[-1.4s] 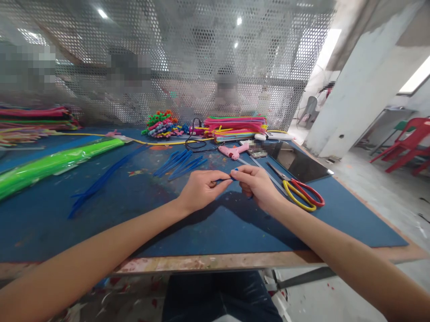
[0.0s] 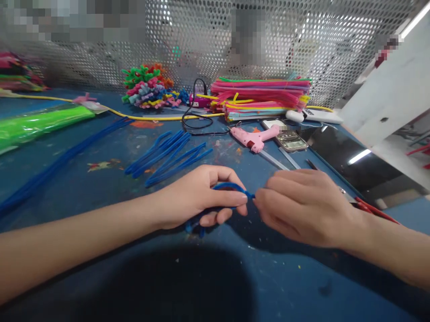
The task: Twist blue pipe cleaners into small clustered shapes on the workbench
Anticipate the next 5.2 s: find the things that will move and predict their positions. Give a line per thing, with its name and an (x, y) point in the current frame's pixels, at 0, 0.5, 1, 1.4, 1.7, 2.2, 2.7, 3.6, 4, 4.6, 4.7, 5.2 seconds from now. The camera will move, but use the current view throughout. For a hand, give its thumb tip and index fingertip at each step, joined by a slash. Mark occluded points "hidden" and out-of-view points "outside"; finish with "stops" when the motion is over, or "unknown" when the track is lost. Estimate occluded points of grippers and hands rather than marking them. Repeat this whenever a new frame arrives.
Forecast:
blue pipe cleaner: (247, 194) (249, 198) (257, 169) (250, 198) (249, 179) (250, 166) (251, 180) (296, 186) (293, 179) (261, 292) (262, 298) (248, 229)
left hand: (252, 200)/(244, 201) (235, 196)/(241, 199) (254, 179)/(240, 189) (245, 221)/(228, 214) (235, 187)/(222, 189) (224, 169)/(203, 172) (202, 188)/(179, 193) (279, 222)/(264, 241) (232, 177)/(230, 176) (257, 211)/(259, 197) (262, 220)/(268, 209) (257, 215)/(258, 215)
right hand: (260, 207)/(268, 219) (255, 192)/(271, 211) (267, 173)/(271, 189) (279, 199)/(297, 208) (281, 176)/(292, 183) (284, 161)/(297, 172) (306, 181)/(318, 192) (359, 102)/(360, 114) outside/(372, 123) (281, 215)/(269, 218) (278, 219)/(267, 226) (250, 232)/(245, 245)

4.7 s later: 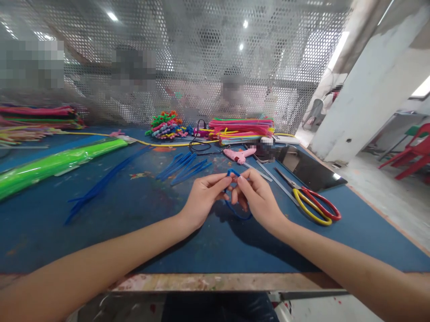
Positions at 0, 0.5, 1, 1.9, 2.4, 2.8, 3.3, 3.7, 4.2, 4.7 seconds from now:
blue pipe cleaner: (236, 213) (229, 185) (232, 178) (238, 179) (244, 170) (250, 181) (250, 185) (251, 182) (256, 184) (274, 189)
left hand: (234, 179)/(239, 181) (231, 176)/(233, 180) (229, 180)/(224, 194) (234, 183)/(233, 196) (235, 181)/(238, 184) (242, 195)/(239, 203) (242, 199)/(237, 190) (243, 201)/(241, 202) (252, 199)/(244, 206) (273, 204)/(259, 217)
right hand: (238, 176)/(239, 186) (230, 184)/(230, 197) (233, 184)/(229, 177) (243, 174)/(243, 176) (269, 151)/(270, 154) (270, 148)/(277, 156) (271, 148)/(275, 154) (267, 150)/(275, 156) (265, 143)/(269, 155) (273, 149)/(288, 162)

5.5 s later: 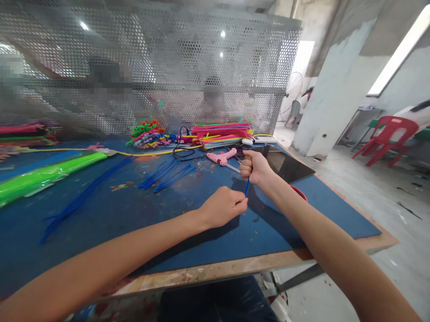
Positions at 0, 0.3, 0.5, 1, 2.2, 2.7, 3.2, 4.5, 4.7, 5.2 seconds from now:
blue pipe cleaner: (247, 186) (246, 178) (242, 168) (222, 170) (220, 168) (222, 167) (244, 198) (239, 213) (212, 192) (239, 214)
left hand: (246, 201)/(234, 212) (242, 188)/(231, 203) (230, 175)/(227, 188) (221, 168)/(220, 178) (217, 162)/(219, 171) (221, 169)/(225, 165) (218, 180)/(219, 180) (210, 195)/(202, 201) (210, 192)/(198, 199) (210, 199)/(200, 204)
right hand: (242, 152)/(255, 160) (249, 146)/(259, 158) (249, 147)/(256, 153) (225, 172)/(221, 168) (228, 171)/(226, 176) (226, 170)/(224, 175) (225, 179)/(229, 179) (215, 192)/(218, 196) (216, 195)/(219, 203) (214, 195)/(217, 199)

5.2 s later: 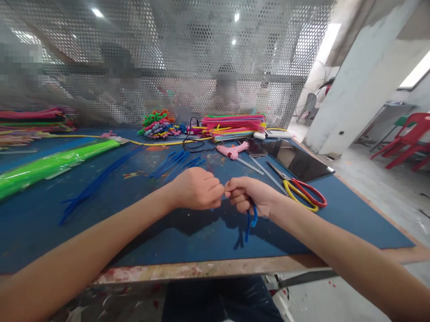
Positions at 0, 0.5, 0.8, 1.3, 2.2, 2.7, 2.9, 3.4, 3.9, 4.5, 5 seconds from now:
blue pipe cleaner: (253, 211) (226, 180) (250, 201) (238, 197) (223, 178) (220, 169) (212, 167) (233, 167) (234, 167) (228, 161) (227, 156)
left hand: (221, 193)/(211, 198) (224, 181)/(210, 188) (230, 179)/(226, 176) (224, 170)/(222, 175) (221, 178)/(223, 179) (221, 176)/(222, 168) (220, 173)/(219, 172) (228, 190)/(224, 189) (230, 188)/(226, 185) (231, 181)/(225, 183) (231, 178)/(226, 181)
right hand: (226, 189)/(229, 194) (230, 188)/(236, 199) (229, 176)/(236, 182) (224, 179)/(225, 187) (231, 176)/(224, 173) (234, 169)/(231, 170) (233, 173)/(229, 174) (230, 187)/(225, 189) (232, 182)/(230, 183) (234, 177)/(232, 177) (233, 175)/(230, 174)

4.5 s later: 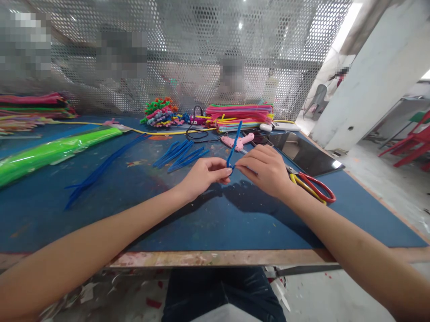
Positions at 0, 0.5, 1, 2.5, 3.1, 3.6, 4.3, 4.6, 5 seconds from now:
blue pipe cleaner: (233, 150) (233, 145) (223, 142) (227, 156) (231, 170) (237, 171) (235, 176) (231, 172) (236, 177)
left hand: (236, 172)/(229, 174) (236, 169)/(230, 171) (232, 164)/(229, 167) (222, 164)/(230, 163) (232, 167)/(231, 173) (231, 172)/(238, 164) (229, 168)/(231, 170) (231, 167)/(231, 164) (231, 171)/(231, 165)
right hand: (238, 167)/(237, 167) (238, 165)/(235, 164) (234, 174)/(223, 168) (231, 175)/(233, 180) (233, 172)/(234, 178) (235, 163)/(236, 165) (232, 165)/(227, 178) (231, 169)/(227, 180) (231, 170)/(229, 180)

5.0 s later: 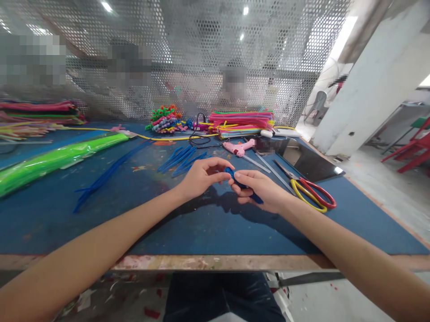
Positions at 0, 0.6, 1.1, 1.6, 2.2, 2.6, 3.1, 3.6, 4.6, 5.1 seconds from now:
blue pipe cleaner: (239, 182) (253, 202) (229, 181) (243, 192) (234, 186) (226, 176) (230, 167) (229, 167) (231, 186) (231, 186)
left hand: (233, 176)/(233, 170) (226, 193)/(220, 195) (232, 178)/(220, 186) (229, 188)/(225, 196) (232, 191)/(229, 187) (230, 178)/(222, 190) (235, 171)/(231, 172) (233, 171)/(232, 172) (235, 175)/(232, 173) (235, 177)/(232, 174)
right hand: (233, 175)/(232, 185) (231, 194)/(234, 201) (236, 186)/(240, 196) (233, 188)/(236, 195) (234, 188)/(239, 194) (233, 187)/(237, 196) (233, 176)/(232, 187) (233, 179)/(231, 188) (237, 173)/(232, 170) (237, 174)/(234, 174)

